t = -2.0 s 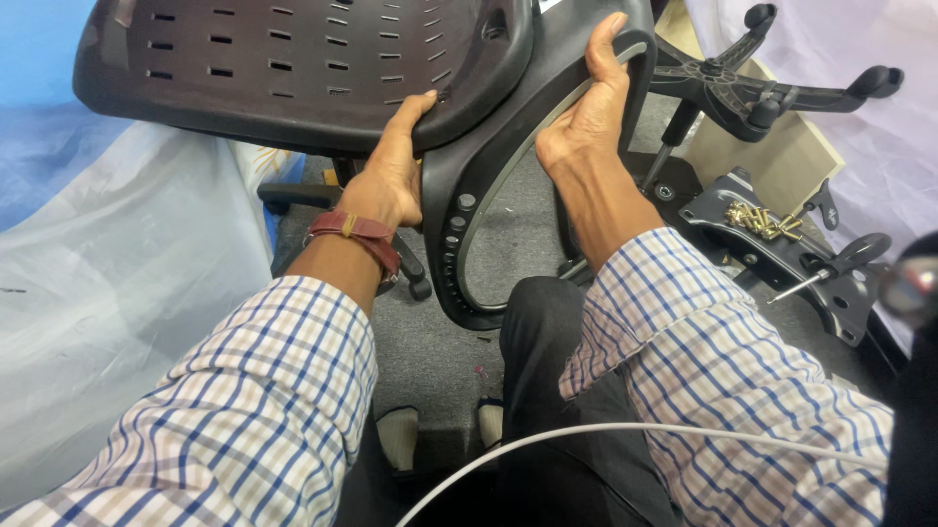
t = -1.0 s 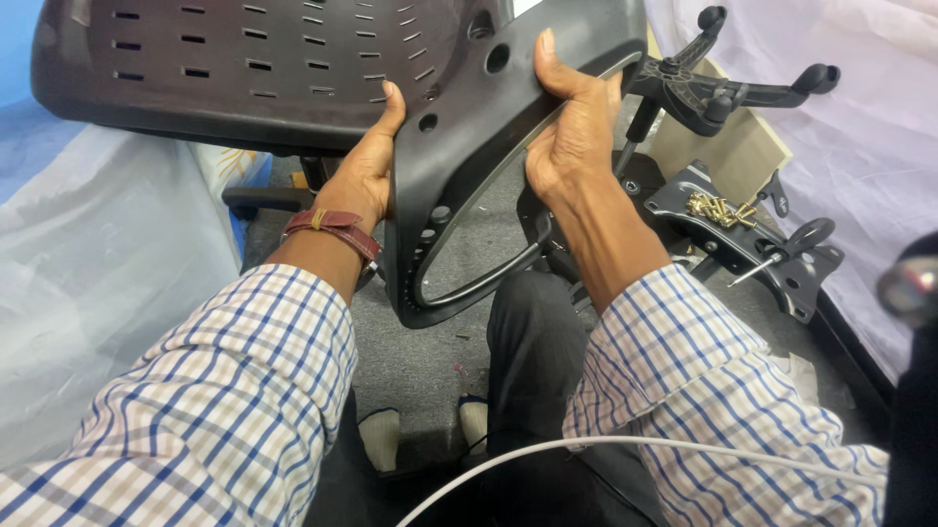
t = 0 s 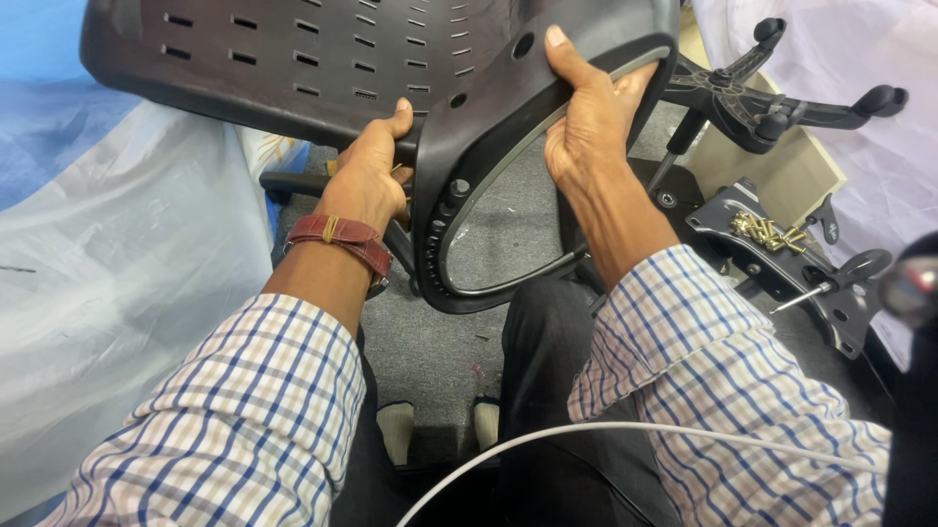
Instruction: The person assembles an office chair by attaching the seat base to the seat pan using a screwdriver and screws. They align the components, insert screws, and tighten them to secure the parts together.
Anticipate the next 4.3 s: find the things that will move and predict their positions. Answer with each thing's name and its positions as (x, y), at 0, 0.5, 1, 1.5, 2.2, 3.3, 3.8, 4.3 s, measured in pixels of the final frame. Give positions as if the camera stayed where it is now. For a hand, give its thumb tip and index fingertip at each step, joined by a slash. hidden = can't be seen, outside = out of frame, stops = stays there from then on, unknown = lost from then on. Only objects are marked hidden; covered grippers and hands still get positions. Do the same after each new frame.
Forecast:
black slotted plastic seat pan: (315, 51) (325, 62) (326, 64) (320, 60) (301, 64) (281, 72) (263, 60) (261, 69)
black loop armrest: (510, 120) (502, 140) (488, 136) (474, 122) (459, 96) (456, 98) (447, 92) (442, 101)
left hand: (407, 105)/(396, 138) (446, 126)/(393, 146) (423, 123)/(402, 137) (420, 96)/(359, 100) (391, 47)/(347, 95) (319, 59)/(332, 120) (312, 47)/(318, 115) (297, 76)/(339, 87)
right hand: (557, 43)/(641, 16) (547, 80)/(610, 60) (519, 61)/(523, 63) (504, 53)/(514, 48) (515, 22)/(532, 40) (505, 23)/(519, 38) (498, 25)/(510, 39) (500, 24)/(511, 37)

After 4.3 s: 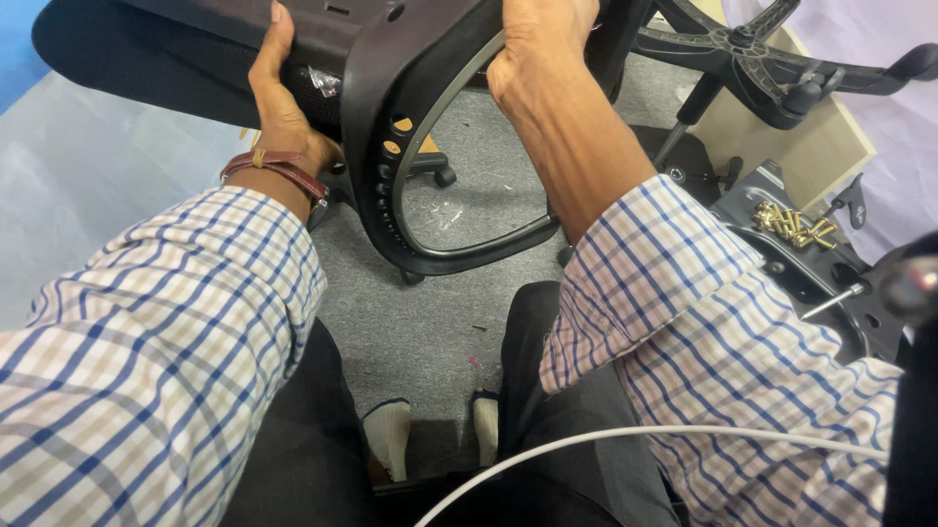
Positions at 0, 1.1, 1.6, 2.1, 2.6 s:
black slotted plastic seat pan: (242, 15) (340, 31) (362, 64) (360, 77) (381, 64)
black loop armrest: (444, 56) (559, 117) (651, 123) (662, 121) (678, 118)
left hand: (281, 23)/(331, 39) (384, 95)/(345, 139) (487, 155)/(412, 209) (500, 145)/(487, 229) (628, 184)/(562, 94)
right hand: outside (607, 17)/(609, 22) (724, 20)/(703, 15) (736, 27)/(719, 14) (754, 33)/(730, 14)

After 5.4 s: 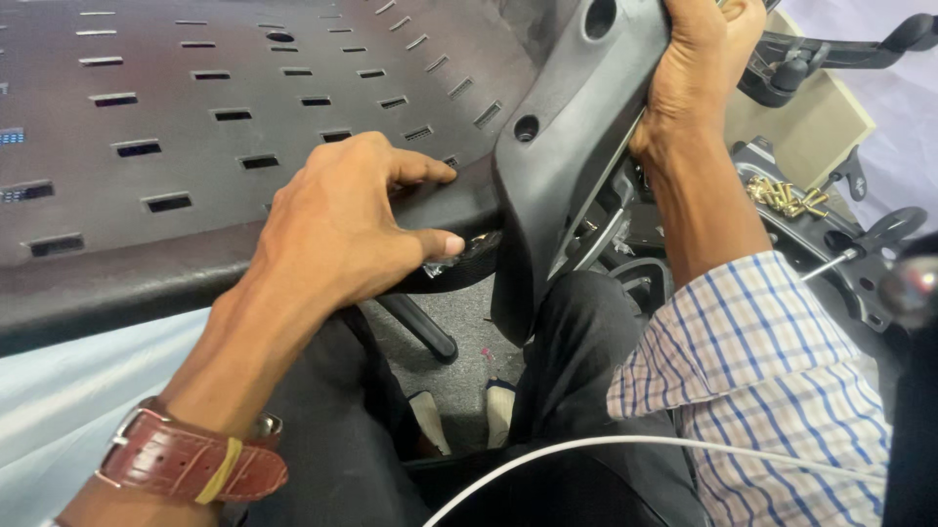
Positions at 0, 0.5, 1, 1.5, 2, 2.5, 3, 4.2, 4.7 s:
black slotted plastic seat pan: (256, 117) (250, 116) (251, 103) (261, 101) (249, 96) (258, 81) (265, 56) (276, 113) (269, 119)
black loop armrest: (586, 132) (586, 120) (586, 110) (570, 102) (549, 93) (566, 93) (575, 82) (595, 99) (592, 98)
left hand: (452, 250)/(443, 170) (475, 257)/(433, 160) (492, 278)/(430, 165) (417, 216)/(430, 146) (443, 220)/(415, 131) (429, 210)/(436, 142) (548, 213)/(472, 58) (568, 202)/(484, 100) (575, 208)/(485, 136)

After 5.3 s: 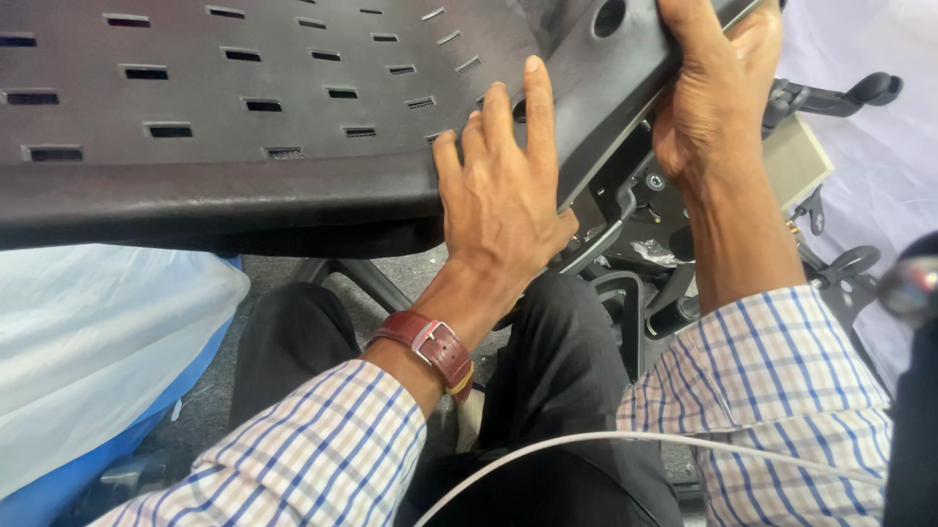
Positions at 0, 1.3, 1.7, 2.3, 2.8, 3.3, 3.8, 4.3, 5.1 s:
black slotted plastic seat pan: (264, 88) (294, 40) (286, 52) (284, 51) (296, 57) (338, 51) (407, 44) (445, 57) (477, 63)
black loop armrest: (604, 114) (595, 88) (586, 87) (583, 88) (572, 102) (572, 91) (567, 82) (590, 83) (593, 58)
left hand: (567, 213)/(530, 62) (529, 81)/(504, 127) (510, 95)/(517, 120) (515, 108)/(525, 119) (508, 122)/(505, 138) (497, 104)/(511, 114) (496, 99)/(496, 107) (523, 103)/(509, 107) (548, 80)/(516, 87)
right hand: outside outside outside outside (625, 15)/(620, 14) (697, 61)/(676, 74) (751, 188)/(740, 187) (763, 206)/(751, 205) (742, 224)/(748, 218)

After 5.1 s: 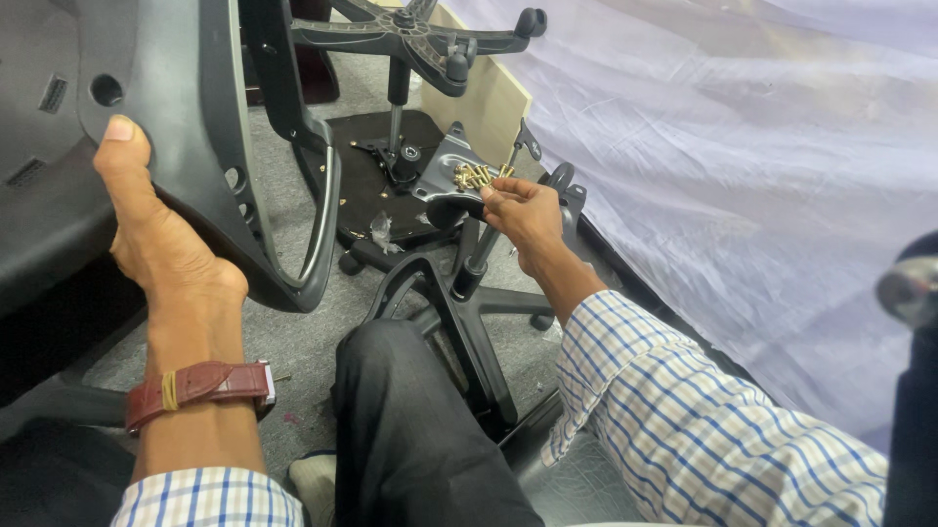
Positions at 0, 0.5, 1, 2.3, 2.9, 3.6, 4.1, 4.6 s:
black slotted plastic seat pan: (41, 132) (45, 135) (41, 147) (44, 151) (45, 155) (46, 157) (45, 157) (21, 144)
black loop armrest: (217, 88) (214, 98) (202, 111) (197, 118) (199, 122) (210, 122) (221, 120) (225, 113)
brass screw: hidden hidden hidden (506, 187) (508, 185) (507, 187) (515, 187) (490, 166)
left hand: (135, 132)/(156, 138) (143, 131)/(161, 132) (130, 138)/(146, 127) (130, 144)/(137, 139) (130, 145)/(136, 139) (147, 147)/(144, 141) (149, 143)/(168, 132) (150, 140)/(174, 143)
right hand: (485, 195)/(492, 186) (487, 199)/(500, 186) (492, 203)/(508, 186) (505, 197)/(519, 184) (518, 199)/(524, 175) (513, 193)/(519, 188) (521, 193)/(525, 187) (496, 173)/(500, 170)

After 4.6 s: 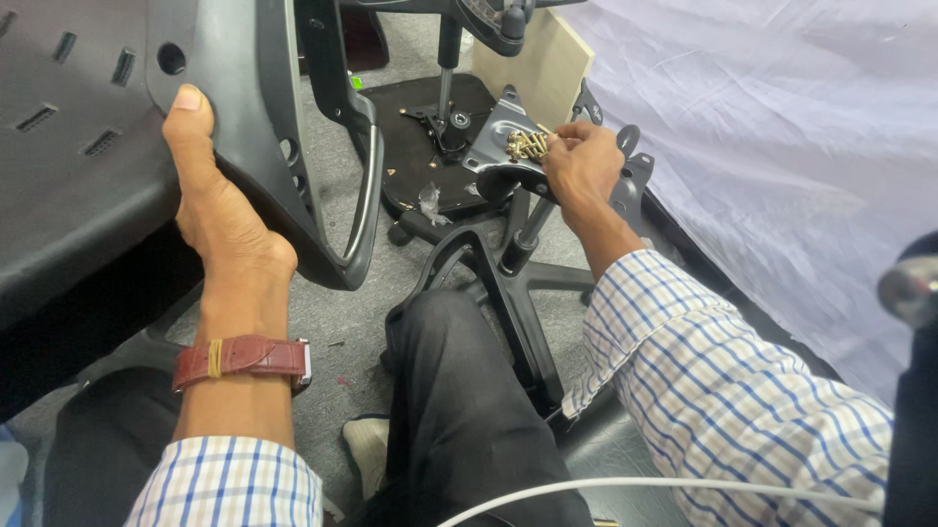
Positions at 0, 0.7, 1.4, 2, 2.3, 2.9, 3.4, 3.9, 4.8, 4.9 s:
black slotted plastic seat pan: (73, 110) outside outside outside outside outside outside outside (7, 114) (36, 115)
black loop armrest: (271, 73) (270, 71) (241, 131) (234, 131) (236, 125) (237, 135) (239, 137) (248, 131) (269, 76) (277, 81)
brass screw: (547, 132) (403, 105) (141, 26) (159, 75) (156, 73) hidden hidden (161, 81) (176, 66) (176, 66)
left hand: (197, 104)/(221, 108) (188, 105)/(232, 115) (129, 119)/(196, 122) (141, 116)/(196, 120) (142, 115)/(198, 117) (141, 115)/(199, 131) (143, 123)/(198, 128) (149, 123)/(196, 127) (179, 103)/(224, 111) (193, 101)/(232, 109)
right hand: (554, 139)/(557, 136) (408, 103)/(413, 105) outside (89, 47)/(76, 25) (90, 50)/(74, 23) (119, 89)/(134, 40) (129, 95)/(130, 56) (149, 79)/(149, 23) (461, 149)/(470, 141) (488, 166)/(496, 162)

